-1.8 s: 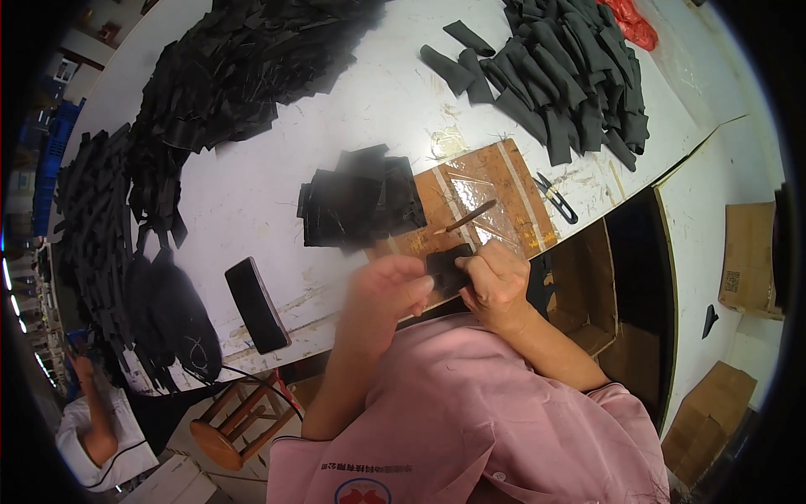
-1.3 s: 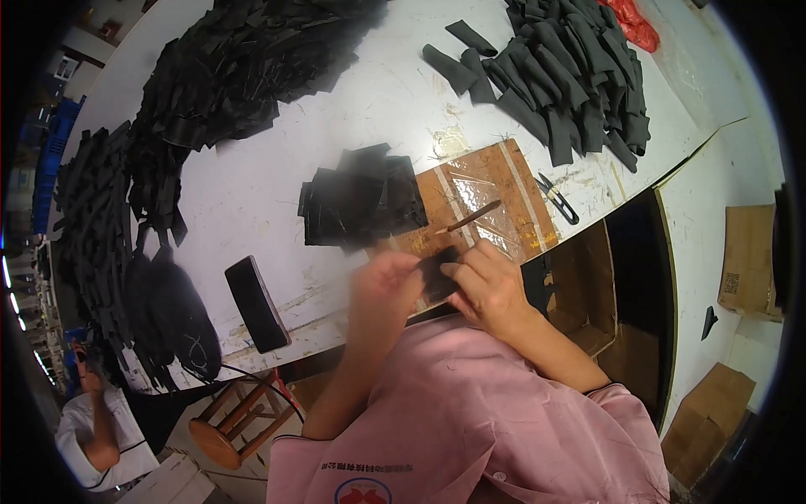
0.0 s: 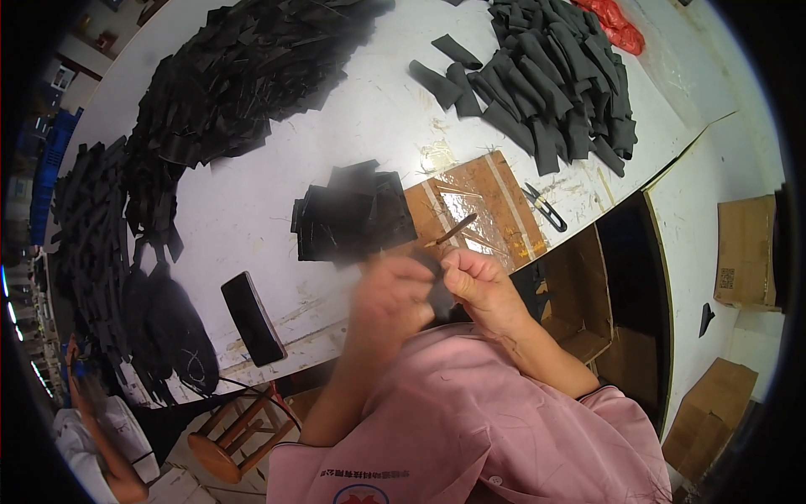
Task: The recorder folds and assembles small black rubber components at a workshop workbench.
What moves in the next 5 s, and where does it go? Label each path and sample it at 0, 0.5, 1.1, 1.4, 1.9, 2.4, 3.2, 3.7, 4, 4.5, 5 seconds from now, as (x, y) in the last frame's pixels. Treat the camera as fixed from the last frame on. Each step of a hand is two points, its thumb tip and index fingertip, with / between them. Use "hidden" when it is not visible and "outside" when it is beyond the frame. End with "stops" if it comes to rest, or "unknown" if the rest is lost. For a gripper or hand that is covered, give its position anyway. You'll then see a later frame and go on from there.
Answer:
black rubber sleeve: (436, 285) (453, 289) (447, 228) (411, 216) (452, 230) (475, 239) (461, 238) (435, 234) (614, 4) hidden hidden
black rubber sleeve: hidden hidden hidden hidden hidden hidden hidden hidden (348, 211) (327, 203) (401, 293)
left hand: (428, 313)/(418, 270) (440, 288)/(437, 272) (419, 217)/(441, 185) (389, 206)/(407, 180) (432, 235)/(430, 216) (473, 251)/(476, 235) (472, 238)/(471, 215) (394, 221)/(401, 211) (307, 196)/(296, 187) (287, 207)/(281, 204) (360, 292)/(363, 270)
right hand: (442, 273)/(443, 287) (460, 277)/(463, 276) (466, 207)/(464, 229) (437, 195)/(439, 223) (457, 235)/(469, 208) (458, 252)/(455, 243) (445, 247)/(454, 243) (440, 251)/(461, 244) (576, 87)/(528, 114) (402, 292)/(417, 308) (402, 281)/(403, 280)

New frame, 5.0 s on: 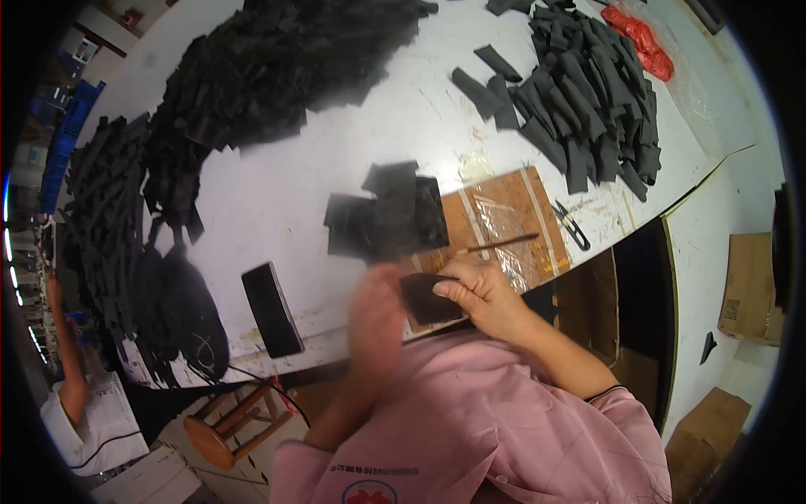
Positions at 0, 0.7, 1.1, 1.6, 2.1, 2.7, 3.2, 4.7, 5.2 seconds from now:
black rubber sleeve: (431, 297) (462, 333) (468, 339) (428, 296) (437, 282) (471, 308) (499, 293) (484, 240) (461, 245)
left hand: (394, 294)/(397, 271) (448, 316)/(450, 310) (439, 330)/(445, 324) (421, 312)/(422, 310) (431, 296)/(422, 286) (459, 319)/(459, 281) (499, 278)/(497, 270) (475, 247)/(476, 219) (504, 249)/(499, 230)
right hand: (437, 286)/(437, 285) (464, 328)/(482, 320) (463, 336)/(478, 325) (444, 337)/(455, 300) (452, 295)/(453, 287) (478, 283)/(477, 296) (531, 271)/(526, 279) (505, 223)/(500, 236) (488, 259)/(497, 255)

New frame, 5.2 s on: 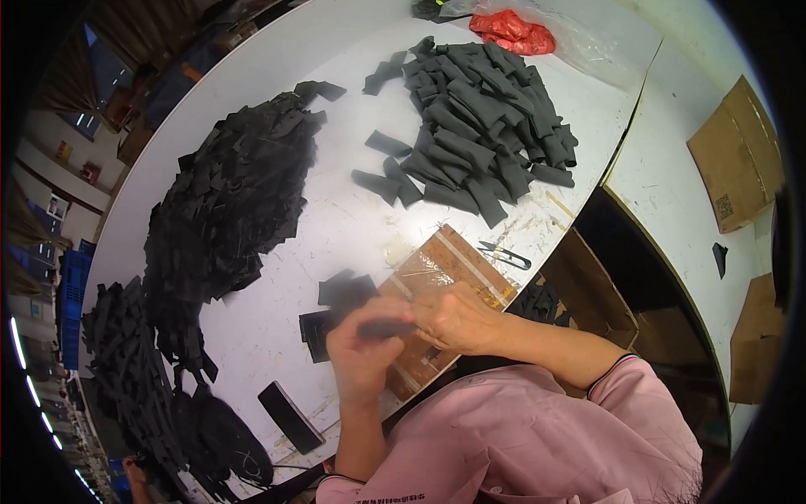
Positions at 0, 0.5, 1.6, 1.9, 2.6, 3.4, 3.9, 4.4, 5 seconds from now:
black rubber sleeve: (385, 329) (400, 330) (389, 329) (447, 82) hidden hidden hidden hidden hidden
black rubber sleeve: hidden hidden hidden (356, 307) (386, 361) (428, 377) (431, 396) (408, 337) (394, 337)
left hand: (397, 327)/(393, 312) (424, 328)/(418, 316) (353, 321)/(358, 313) (349, 305)/(333, 297) (367, 369)/(356, 365) (414, 381)/(402, 378) (416, 387)/(418, 382) (403, 374)/(398, 371) (390, 363)/(378, 348)
right hand: (415, 328)/(423, 322) (409, 334)/(416, 324) (403, 339)/(425, 321) (437, 195)/(429, 230) (380, 352)/(386, 355) (424, 378)/(423, 374) (430, 389)/(432, 384) (410, 372)/(406, 361) (403, 360)/(405, 365)

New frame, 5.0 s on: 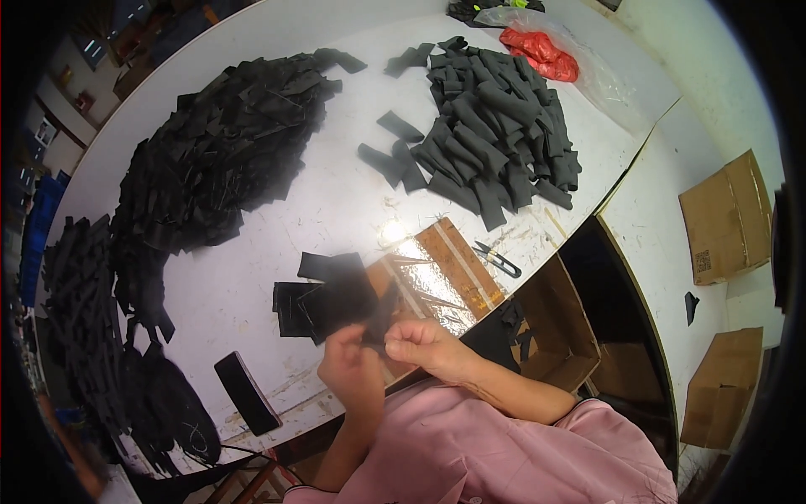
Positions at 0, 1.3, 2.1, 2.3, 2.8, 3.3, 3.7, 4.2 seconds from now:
black rubber sleeve: (382, 320) (392, 306) (427, 300) (414, 294) (376, 298) hidden hidden hidden
black rubber sleeve: hidden hidden hidden hidden hidden (340, 295) (327, 306) (399, 339)
left hand: (371, 347)/(361, 329) (368, 306)/(379, 284) (434, 309)/(427, 301) (420, 300)/(418, 285) (335, 292)/(341, 285) (348, 297)/(340, 289) (337, 303)/(337, 296) (351, 338)/(356, 333)
right hand: (390, 345)/(390, 351) (401, 290)/(404, 302) (408, 313)/(412, 302) (410, 313)/(411, 306) (405, 305)/(423, 302) (410, 326)/(414, 347) (383, 359)/(397, 359) (399, 344)/(403, 335)

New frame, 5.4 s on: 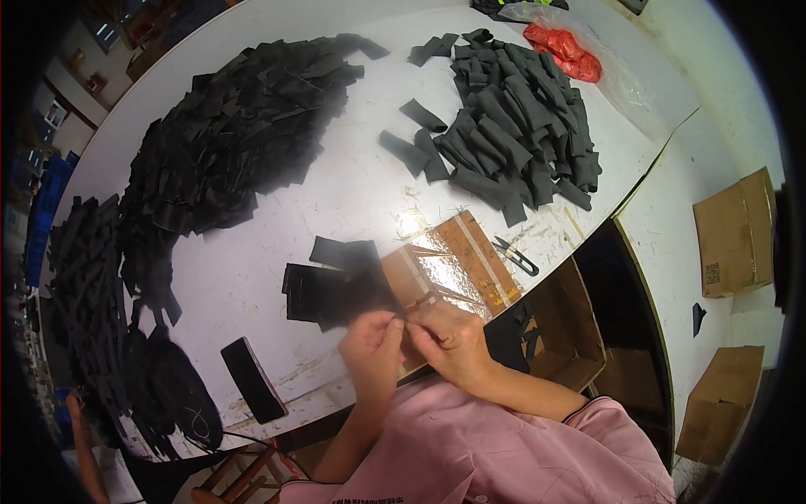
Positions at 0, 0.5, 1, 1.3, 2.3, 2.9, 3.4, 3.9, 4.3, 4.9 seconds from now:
black rubber sleeve: (392, 300) (404, 307) (431, 382) (430, 333) (425, 288) (428, 295) (423, 302) (435, 293) (437, 293) (411, 298)
left hand: (398, 324)/(394, 316) (403, 336)/(396, 318) (436, 384)/(438, 357) (423, 336)/(420, 327) (394, 287)/(400, 269) (406, 291)/(400, 263) (421, 302)/(417, 294) (451, 305)/(444, 296) (451, 301)/(449, 290) (381, 295)/(391, 285)
right hand: (418, 326)/(415, 318) (423, 325)/(420, 327) (440, 336)/(439, 342) (442, 326)/(447, 325) (428, 270)/(435, 292) (421, 269)/(424, 285) (433, 302)/(439, 295) (423, 308)/(429, 298) (421, 310)/(423, 297) (413, 316)/(425, 298)

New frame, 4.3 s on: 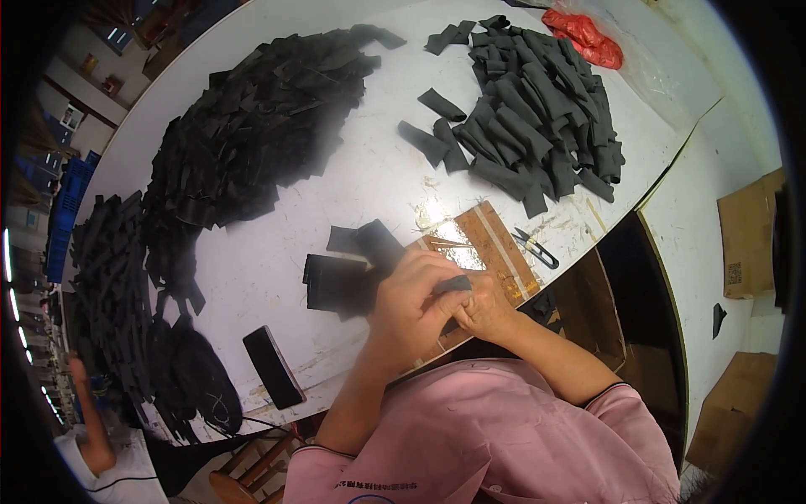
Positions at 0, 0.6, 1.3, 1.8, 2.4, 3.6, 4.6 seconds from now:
black rubber sleeve: (451, 286) (424, 291) (550, 47) hidden hidden hidden hidden
black rubber sleeve: (339, 280) (339, 280) (339, 276) (337, 278) (392, 329) (426, 345) (439, 322)
left hand: (463, 295)/(461, 284) (390, 289)/(401, 279) (322, 264)/(308, 256) (304, 268)/(299, 268) (392, 358)/(388, 337) (410, 353)/(411, 348) (435, 321)/(438, 320)
right hand: (436, 302)/(438, 289) (427, 309)/(440, 290) (521, 158)/(488, 205) (405, 344)/(427, 362) (416, 330)/(415, 327) (439, 337)/(447, 322) (445, 326)/(448, 324)

